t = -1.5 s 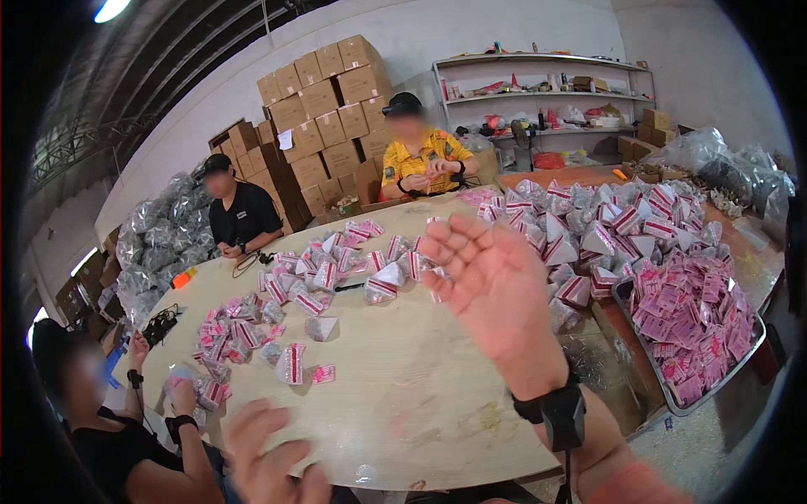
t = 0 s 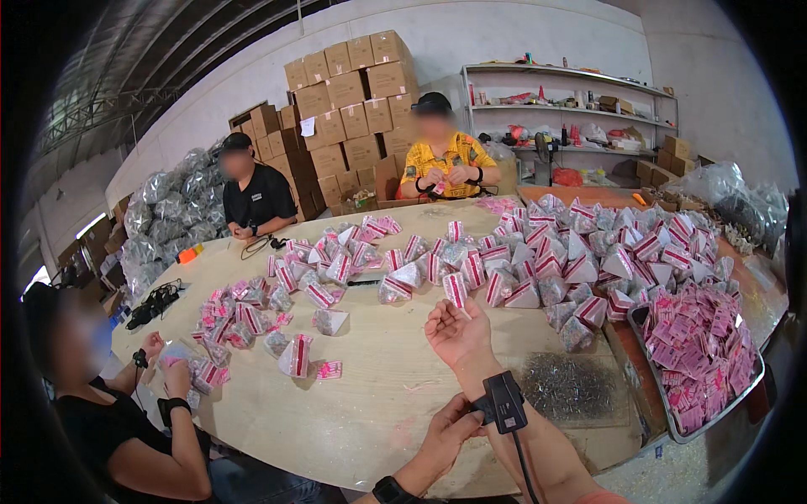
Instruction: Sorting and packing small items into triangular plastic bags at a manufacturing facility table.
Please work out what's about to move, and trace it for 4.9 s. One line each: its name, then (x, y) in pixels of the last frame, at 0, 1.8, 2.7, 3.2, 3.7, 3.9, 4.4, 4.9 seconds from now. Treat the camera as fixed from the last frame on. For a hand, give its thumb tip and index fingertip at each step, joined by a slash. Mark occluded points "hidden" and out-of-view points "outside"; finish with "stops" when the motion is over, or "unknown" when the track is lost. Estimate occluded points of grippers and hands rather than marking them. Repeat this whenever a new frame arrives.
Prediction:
left hand: (478, 414)/(484, 396) (492, 423)/(498, 402) (399, 433)/(404, 428) (384, 426)/(393, 420) (391, 396)/(397, 390) (404, 390)/(410, 384) (402, 392)/(408, 387) (365, 424)/(368, 419)
right hand: (466, 299)/(448, 302) (483, 313)/(471, 316) (443, 400)/(436, 401) (438, 400)/(431, 403) (438, 404)/(432, 406) stops

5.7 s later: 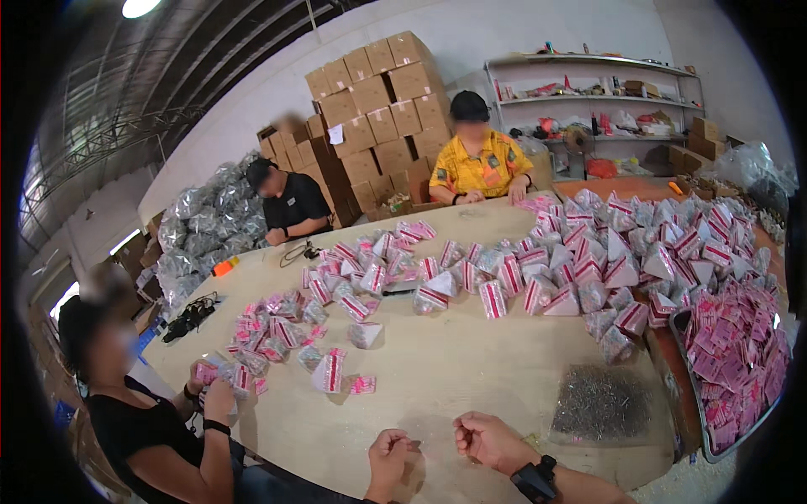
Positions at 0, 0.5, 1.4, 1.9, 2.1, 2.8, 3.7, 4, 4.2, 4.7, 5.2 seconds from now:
left hand: (401, 442)/(404, 436) (382, 430)/(385, 426) (300, 405)/(314, 399) (241, 391)/(252, 385) (232, 407)/(243, 401) (216, 375)/(225, 366) (240, 384)/(238, 367) (359, 478)/(368, 442) (409, 454)/(427, 451) (492, 463)/(504, 445) (572, 416)/(593, 386)
right hand: (464, 421)/(457, 427) (465, 424)/(458, 429) (451, 425)/(446, 431) (453, 428)/(446, 437) (455, 425)/(449, 432) (451, 434)/(445, 441) (456, 427)/(451, 433) (448, 427)/(443, 433) (453, 425)/(447, 431) (534, 312)/(529, 316) (602, 260)/(601, 265)

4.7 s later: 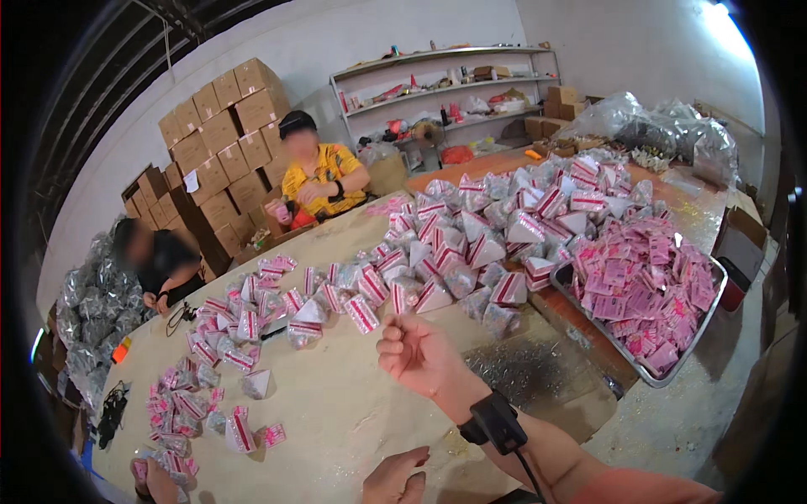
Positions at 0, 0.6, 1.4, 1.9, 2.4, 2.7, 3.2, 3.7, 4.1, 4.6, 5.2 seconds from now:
left hand: (420, 473)/(423, 452) (481, 404)/(489, 370) (487, 351)/(489, 311) (482, 362)/(479, 315) (465, 372)/(460, 325) (467, 383)/(463, 349) (462, 381)/(452, 352) (461, 380)/(453, 351) (471, 385)/(461, 357) (472, 376)/(464, 351) (477, 380)/(476, 357)
right hand: (397, 318)/(393, 324) (460, 245)/(460, 250) (491, 207)/(495, 215) (472, 216)/(469, 219) (467, 214)/(465, 218) (467, 186)/(466, 191) (441, 181)/(437, 186) (437, 167)/(428, 174) (380, 211)/(376, 219) (399, 204)/(396, 212) (446, 181)/(440, 187)

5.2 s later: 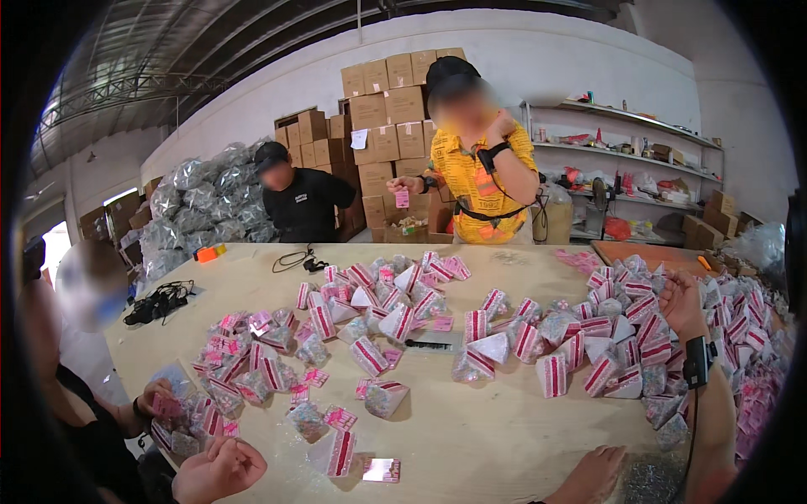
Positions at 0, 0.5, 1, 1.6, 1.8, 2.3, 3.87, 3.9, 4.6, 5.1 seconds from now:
left hand: (619, 479)/(630, 457) (618, 476)/(623, 453) (606, 463)/(613, 441) (625, 472)/(644, 424) (619, 469)/(635, 423) (613, 468)/(627, 425) (581, 425)/(577, 412) (581, 421)/(579, 412) (584, 423)/(593, 416) (560, 429)/(566, 431)
right hand: (678, 270)/(672, 274) (668, 277)/(663, 281) (668, 281)/(667, 288) (658, 292)/(654, 292) (650, 292)/(646, 294) (640, 298)/(634, 300) (679, 322)/(673, 325) (682, 323)/(675, 326) (685, 359)/(678, 361) (675, 365)/(675, 374)

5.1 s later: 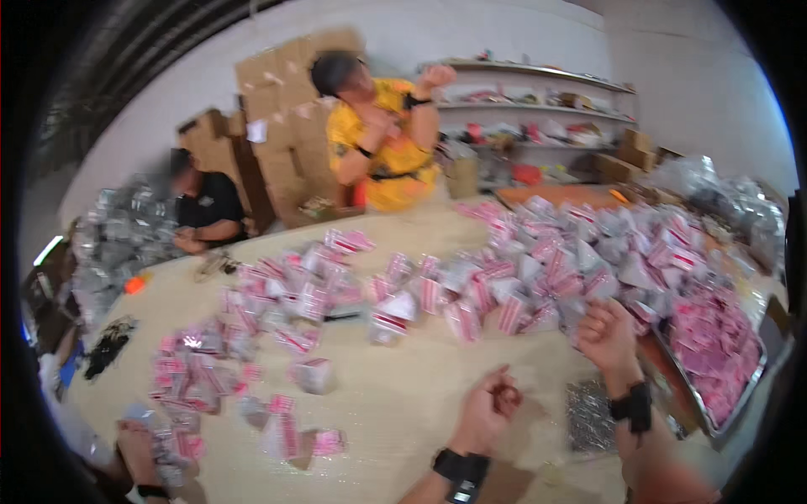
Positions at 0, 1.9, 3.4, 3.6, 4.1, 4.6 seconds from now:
left hand: (500, 371)/(507, 372) (484, 444)/(485, 436) (501, 447)/(506, 442) (501, 447)/(505, 439) (488, 438)/(491, 430) (484, 439)/(486, 432)
right hand: (605, 298)/(607, 306) (522, 462)/(513, 473) (534, 463)/(516, 475) (531, 463)/(516, 474) (523, 468)/(508, 480) (548, 385)/(536, 393)

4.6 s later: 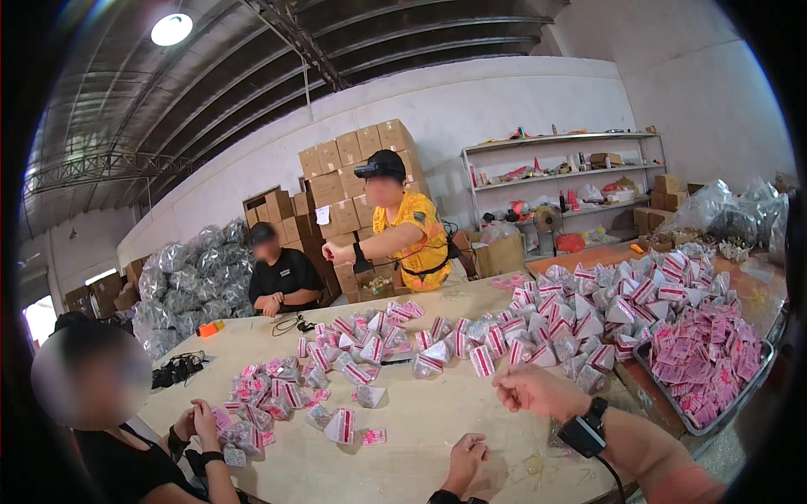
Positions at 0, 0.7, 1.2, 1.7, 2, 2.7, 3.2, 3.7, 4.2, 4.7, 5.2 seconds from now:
left hand: (482, 443)/(485, 439) (483, 443)/(484, 444) (240, 429)/(235, 425) (195, 412)/(200, 409) (287, 428)/(292, 427) (488, 438)/(487, 435) (480, 438)/(481, 436) (478, 453)/(481, 453) (481, 462)/(482, 463) (444, 421)/(445, 418) (443, 419)/(443, 419)
right hand: (504, 379)/(497, 385) (447, 297)/(445, 285) (401, 312)/(400, 307) (401, 299)/(401, 291) (410, 298)/(406, 285) (491, 441)/(482, 430) (500, 456)/(487, 440) (452, 335)/(445, 328) (481, 252)/(467, 253) (494, 254)/(485, 257) (477, 260)/(484, 253)

